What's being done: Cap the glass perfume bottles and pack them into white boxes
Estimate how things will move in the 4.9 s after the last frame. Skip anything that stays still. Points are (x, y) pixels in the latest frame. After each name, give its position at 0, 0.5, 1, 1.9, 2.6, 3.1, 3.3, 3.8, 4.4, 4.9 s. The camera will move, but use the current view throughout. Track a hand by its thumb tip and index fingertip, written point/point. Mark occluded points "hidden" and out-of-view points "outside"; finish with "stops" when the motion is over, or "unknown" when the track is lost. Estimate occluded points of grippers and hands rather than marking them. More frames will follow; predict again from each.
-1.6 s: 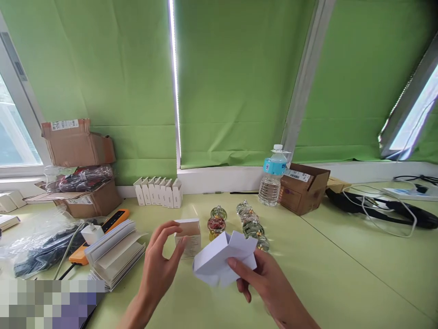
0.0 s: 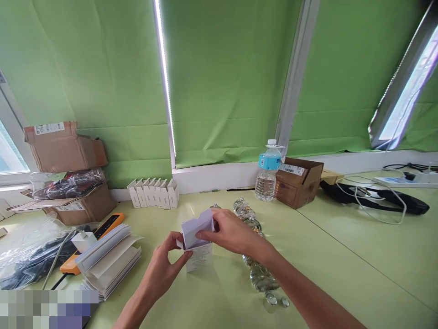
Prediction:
white perfume box: (198, 257) (198, 254) (195, 248) (181, 230) stops
pink glass perfume bottle: (211, 224) (211, 224) (211, 224) (212, 225) (207, 246) (204, 261) (204, 260) (203, 258) stops
gold bottle cap: (209, 237) (209, 237) (209, 237) (209, 237) (208, 259) (208, 275) stops
small gold bottle collar: hidden hidden hidden hidden (214, 259) (215, 274) (215, 274) (209, 261) (203, 247) (202, 249)
left hand: (190, 251)/(188, 245) (192, 249)/(184, 236) (187, 247)/(176, 223) (177, 240)/(177, 227) (191, 252)/(191, 245) (202, 264)/(203, 260) stops
right hand: (200, 235)/(206, 234) (199, 225)/(196, 215) (208, 214)/(205, 221) (213, 221)/(214, 215) (210, 250)/(212, 244) (216, 256)/(218, 261) (222, 276)/(224, 281) (219, 266)/(222, 273) (206, 246)/(208, 255) (209, 248)/(214, 260)

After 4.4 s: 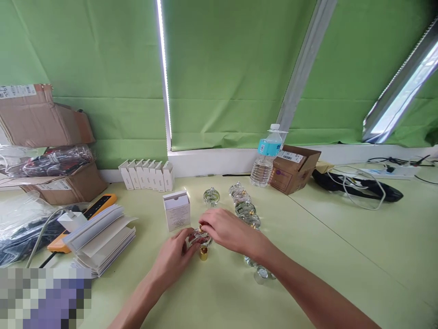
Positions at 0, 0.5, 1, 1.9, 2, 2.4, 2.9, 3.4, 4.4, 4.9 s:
gold bottle cap: (203, 253) (203, 253) (203, 253) (203, 253) (203, 253) (203, 253) (203, 257) (200, 223) (198, 227) (196, 229)
left hand: (197, 243)/(198, 238) (198, 243)/(200, 239) (198, 243)/(199, 238) (200, 242)/(200, 238) (200, 242)/(200, 238) (200, 242)/(200, 239) (194, 241)/(195, 235) (196, 240)/(196, 236) (192, 236)/(190, 226) (176, 210)/(177, 198)
right hand: (204, 226)/(206, 235) (207, 228)/(212, 240) (205, 230)/(209, 234) (204, 229)/(206, 230) (204, 228)/(206, 230) (202, 233)/(208, 235) (212, 258)/(204, 256) (207, 220)/(210, 230) (200, 233)/(200, 231) (202, 236)/(197, 231)

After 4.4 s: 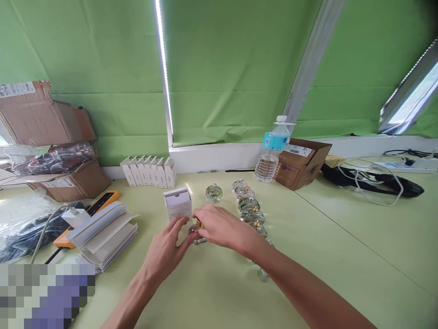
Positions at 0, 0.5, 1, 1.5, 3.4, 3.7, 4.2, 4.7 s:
white perfume box: (179, 205) (180, 206) (175, 208) (191, 220) (192, 217) (192, 216) stops
pink glass perfume bottle: (198, 236) (197, 235) (199, 234) (188, 206) hidden hidden hidden hidden
gold bottle cap: (200, 224) (198, 225) (204, 222) (206, 198) hidden hidden hidden hidden
left hand: (193, 233)/(191, 223) (177, 207)/(178, 194) (175, 213)/(174, 210) (188, 222)/(192, 223) (193, 226)/(193, 216) (192, 226)/(192, 215) (190, 224)/(188, 207) (192, 226)/(192, 218)
right hand: (202, 230)/(201, 228) (203, 233)/(199, 228) (202, 235)/(203, 229) (200, 207)/(196, 201) (201, 224)/(204, 236) (203, 224)/(205, 233) (203, 222)/(200, 225) (202, 230)/(196, 232)

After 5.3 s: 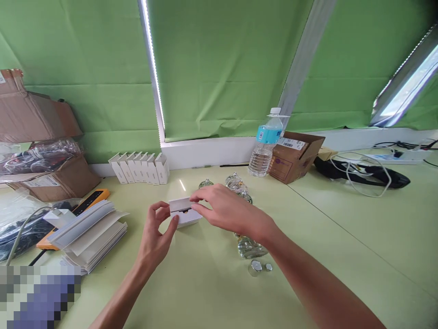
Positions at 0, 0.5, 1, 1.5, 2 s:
left hand: (178, 216)/(171, 208) (176, 215)/(179, 207) (179, 218)/(183, 207) (177, 216)/(183, 207) (182, 221)/(180, 204)

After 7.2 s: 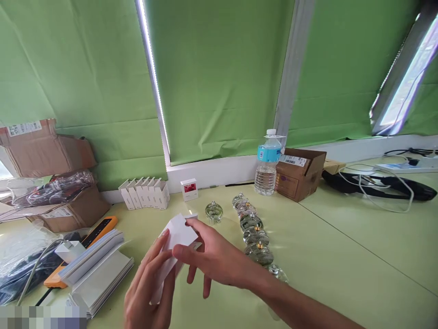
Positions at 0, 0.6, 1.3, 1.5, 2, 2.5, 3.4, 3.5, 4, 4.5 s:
white folded cardboard insert: (174, 245) (201, 207) (197, 229) (200, 229) (196, 232) (191, 240) (192, 238) hidden hidden hidden
white perfume box: (194, 234) (194, 234) (197, 257) (198, 257) (199, 258) (197, 258) (193, 246) (186, 241) (179, 234) (180, 234)
green glass perfume bottle: (214, 211) (214, 211) (214, 211) (214, 211) (214, 211) (214, 211) (214, 211) (214, 211) (210, 218) (202, 261)
silver bottle cap: (216, 220) (216, 220) (216, 220) (216, 220) (216, 220) (216, 220) (216, 220) (216, 220) (216, 220) (208, 272)
left hand: (172, 271)/(175, 251) (183, 254)/(178, 232) (184, 256)/(181, 238) (184, 258)/(181, 240) (184, 259)/(180, 239) (184, 259)/(179, 238) (187, 260)/(186, 242) (182, 255)/(180, 237) (176, 248)/(173, 232) (174, 245)/(164, 227)
right hand: (176, 258)/(175, 231) (210, 199)/(206, 203) (211, 220)/(206, 220) (213, 221)/(208, 225) (201, 230)/(197, 225) (202, 240)/(202, 248) (220, 206)/(217, 201) (217, 208)/(215, 198) (212, 215)/(212, 209) (212, 258)/(206, 248)

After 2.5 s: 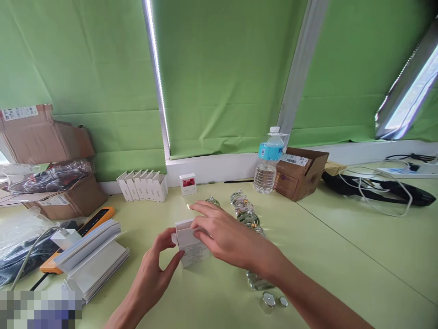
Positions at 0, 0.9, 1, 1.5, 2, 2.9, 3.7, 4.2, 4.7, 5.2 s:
white perfume box: (193, 251) (189, 239) (182, 234) (176, 227) stops
green glass perfume bottle: (212, 202) (212, 202) (212, 202) (207, 212) (197, 254) (191, 265) (187, 264) (188, 262) (189, 263) (188, 257)
silver bottle cap: (210, 217) (210, 217) (210, 217) (210, 217) (203, 265) (203, 272) (203, 272) (203, 272) (203, 272) hidden
small silver bottle collar: hidden hidden hidden hidden (213, 261) hidden (194, 245) (194, 246) (195, 249) (197, 245)
left hand: (180, 252)/(176, 231) (182, 252)/(182, 235) (178, 247)/(177, 231) (172, 241)/(170, 225) (170, 237)/(161, 219) (193, 262)/(193, 250) stops
right hand: (199, 234)/(198, 241) (218, 202)/(215, 196) (215, 203)/(213, 194) (209, 210)/(210, 205) (208, 252)/(202, 242) (220, 264)/(218, 272) (198, 243)/(199, 254) (198, 244)/(206, 259) (196, 246)/(204, 253) (212, 282)/(202, 282)

